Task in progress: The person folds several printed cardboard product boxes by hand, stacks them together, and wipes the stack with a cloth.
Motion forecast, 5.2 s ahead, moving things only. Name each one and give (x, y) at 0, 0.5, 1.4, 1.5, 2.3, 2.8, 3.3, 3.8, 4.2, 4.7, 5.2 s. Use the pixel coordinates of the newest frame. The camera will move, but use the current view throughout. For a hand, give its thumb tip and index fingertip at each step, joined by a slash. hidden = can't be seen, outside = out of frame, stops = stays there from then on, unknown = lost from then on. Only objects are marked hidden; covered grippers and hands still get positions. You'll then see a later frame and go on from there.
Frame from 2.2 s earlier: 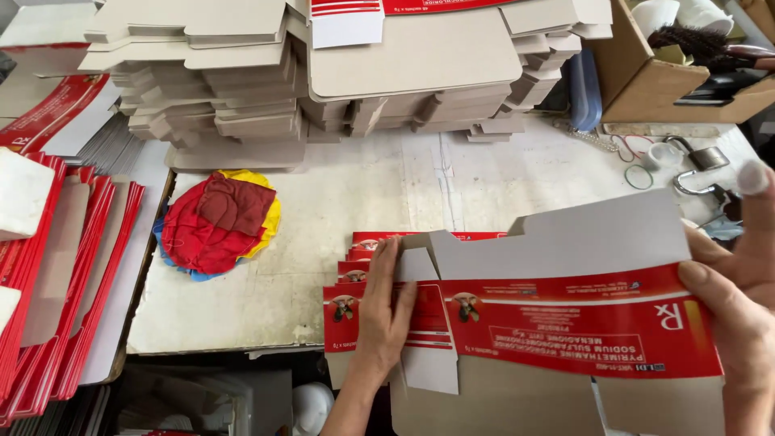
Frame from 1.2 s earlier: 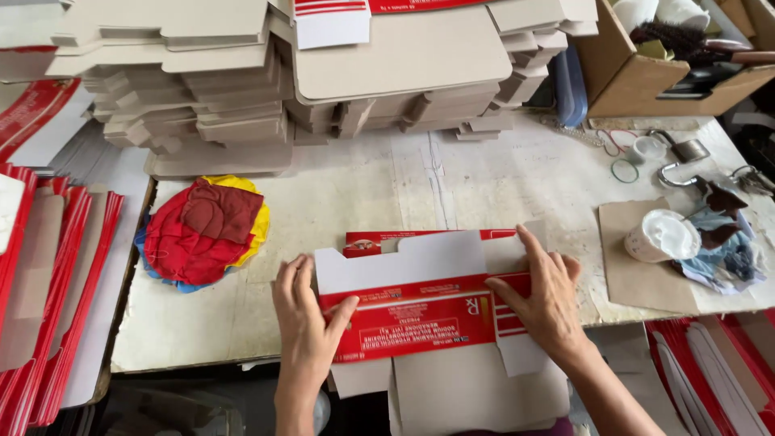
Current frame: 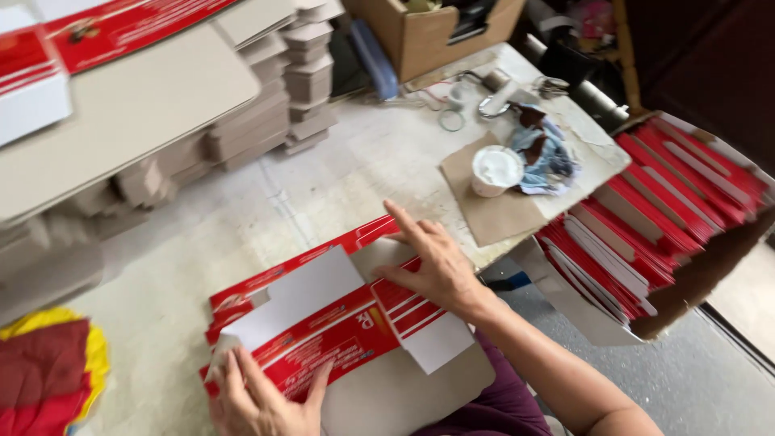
red and white printed cardboard box: (339, 339) (341, 346) (339, 344) (339, 339) (321, 372) (345, 387) (374, 373) (389, 367) (390, 363) (336, 359) (329, 348)
left hand: (327, 368)/(238, 350) (326, 371)/(239, 357) (328, 362)/(232, 361) (328, 360)/(244, 365) (334, 369)/(263, 377) (292, 321)/(287, 273) (377, 376)/(354, 385) (384, 351)/(361, 357) (379, 354)/(361, 354) (286, 342)/(272, 340) (338, 317)/(290, 277)
right hand: (383, 273)/(394, 195) (524, 190)/(491, 166) (429, 234)/(411, 239) (397, 255)/(364, 250) (371, 306)/(374, 241) (408, 309)/(405, 235) (362, 327)/(291, 241) (364, 338)/(289, 289) (408, 247)/(363, 188) (366, 265)/(352, 227) (252, 212)/(187, 152)

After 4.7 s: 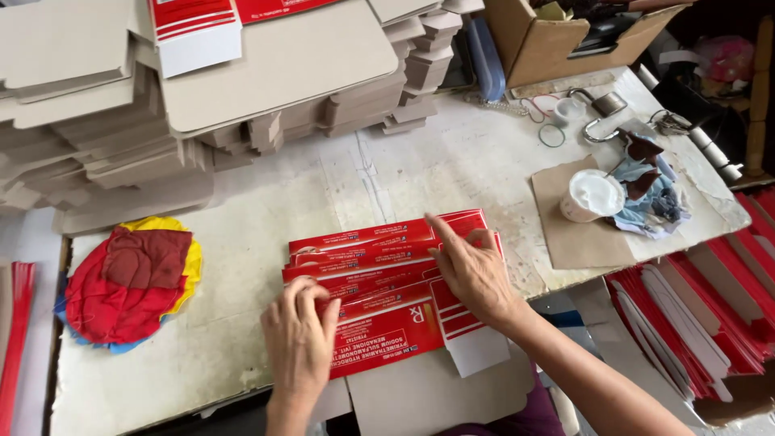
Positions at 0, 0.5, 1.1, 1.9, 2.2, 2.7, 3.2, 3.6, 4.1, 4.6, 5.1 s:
red and white printed cardboard box: (387, 337) (393, 319) (301, 344) stops
red and white printed cardboard box: (285, 18) (285, 18) (293, 22) (438, 300) (489, 310) (422, 341) (374, 337) (368, 329) (385, 322) (391, 323) (400, 323)
left hand: (347, 307)/(333, 302) (400, 298)/(366, 250) (398, 300)/(358, 253) (338, 291)/(317, 255) (325, 297)/(303, 262) (296, 319)/(302, 278) (243, 328)/(291, 305) (293, 312)/(220, 277) (375, 347)/(293, 305) (376, 348)/(314, 294) (382, 345)/(317, 295)
right hand: (436, 257)/(434, 218) (362, 181)/(338, 115) (197, 92)/(91, 58) (541, 234)/(573, 159) (606, 238)/(661, 163) (504, 283)/(502, 190) (443, 273)/(471, 205) (433, 280)/(451, 214) (446, 281)/(473, 210) (613, 216)/(594, 181) (545, 238)/(531, 216)

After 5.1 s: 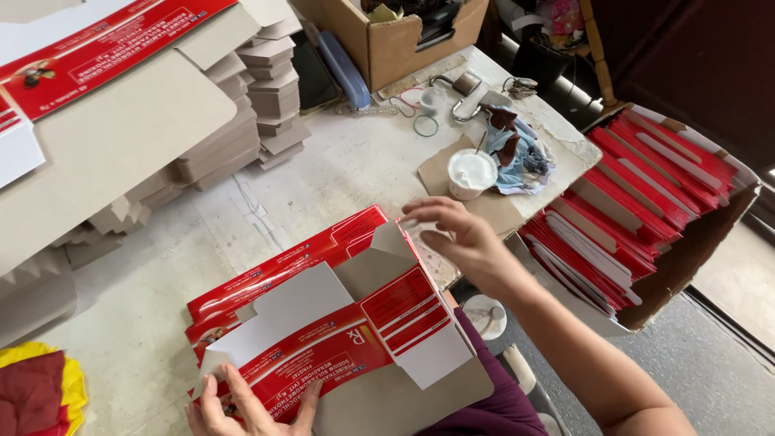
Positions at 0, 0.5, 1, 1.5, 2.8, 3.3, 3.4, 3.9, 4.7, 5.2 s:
red and white printed cardboard box: (327, 357) (309, 362) (208, 423) outside outside outside outside (252, 432) outside outside
red and white printed cardboard box: (103, 61) (103, 61) (103, 61) (103, 61) (103, 61) (103, 61) (103, 61) (103, 61) (103, 61) (322, 310)
left hand: (315, 386)/(224, 364) (315, 386)/(224, 364) (311, 372)/(234, 387) (314, 382)/(234, 399) (358, 383)/(338, 399) (358, 370)/(340, 369) (360, 367)/(344, 366) (308, 373)/(302, 382) (344, 331)/(288, 291) (324, 352)/(288, 326)
right hand: (426, 235)/(404, 220) (414, 235)/(387, 241) (288, 355)/(224, 358) (331, 331)/(298, 309) (321, 325)/(234, 294) (356, 331)/(303, 270) (364, 326)/(307, 270) (363, 275)/(339, 224) (176, 149)/(78, 95) (399, 361)/(353, 303)

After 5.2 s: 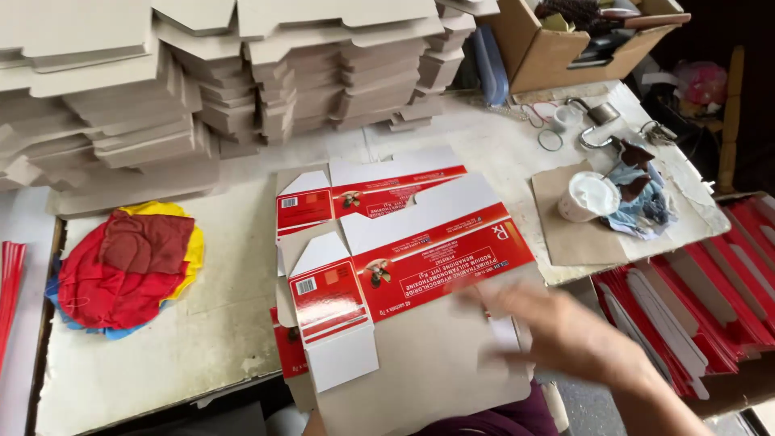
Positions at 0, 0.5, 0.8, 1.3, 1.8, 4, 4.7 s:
red and white printed cardboard box: (424, 276) (492, 260) (548, 270) (471, 341) (455, 333) (443, 312) (494, 325)
red and white printed cardboard box: (375, 197) (375, 197) (375, 197) (375, 197) (397, 186) hidden (340, 4)
left hand: (411, 315)/(380, 281) (354, 303)/(361, 306) (337, 297)/(364, 298) (308, 322)/(312, 292) (320, 319)/(322, 299) (323, 302)/(319, 275) (371, 300)/(341, 256)
right hand: (491, 347)/(472, 277) (619, 235)/(679, 154) (685, 253)/(753, 160) (521, 185)/(551, 135) (456, 183)/(491, 129) unknown

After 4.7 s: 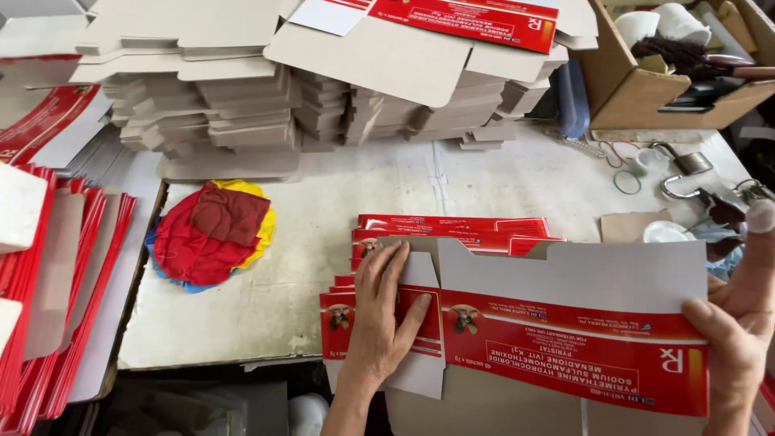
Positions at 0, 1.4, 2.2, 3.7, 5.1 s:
red and white printed cardboard box: (551, 345) (439, 327) (455, 325) (448, 328) (481, 309)
left hand: (428, 297)/(406, 251) (378, 297)/(335, 255) (412, 315)/(381, 273) (428, 337)/(381, 280) (443, 330)/(390, 301)
right hand: (674, 301)/(749, 221) (527, 279)/(556, 232) (515, 276)/(538, 229) (707, 271)/(686, 242) (439, 312)/(406, 280)

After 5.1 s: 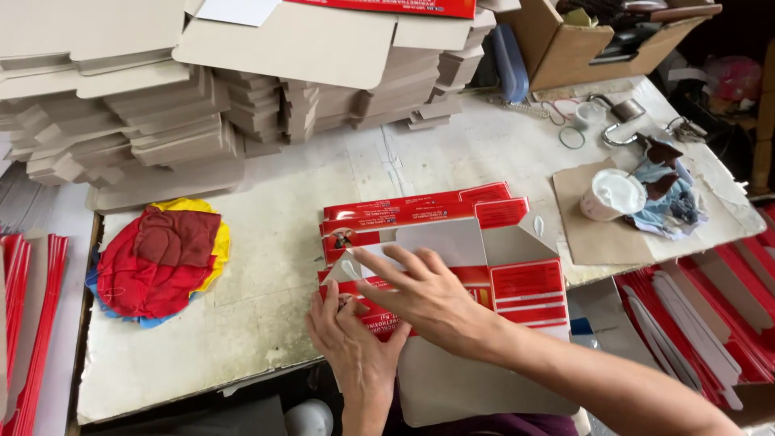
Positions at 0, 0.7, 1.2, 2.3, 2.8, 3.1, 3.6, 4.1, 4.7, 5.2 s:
red and white printed cardboard box: (442, 291) (436, 323) (459, 333) (414, 326) (407, 318) (370, 322) (304, 328) stops
red and white printed cardboard box: (351, 12) (351, 12) (351, 12) (351, 12) (351, 12) (419, 255) (497, 276) (526, 303) (512, 307) (505, 314)
left hand: (410, 318)/(351, 297) (415, 262)/(423, 200) (462, 361)/(434, 339) (396, 295)/(375, 259) (433, 300)/(409, 251) (417, 292)/(395, 247) (363, 276)/(346, 242) (389, 283)/(373, 255) (356, 271)/(364, 271) (352, 267)/(364, 270)
right hand: (401, 300)/(362, 274) (535, 266)/(602, 213) (492, 334)/(463, 237) (476, 261)/(474, 223) (379, 91)/(335, 37) (533, 340)/(486, 289) (591, 228)/(638, 153) (647, 279)/(658, 184) (638, 267)/(639, 178) (613, 259)/(623, 167)

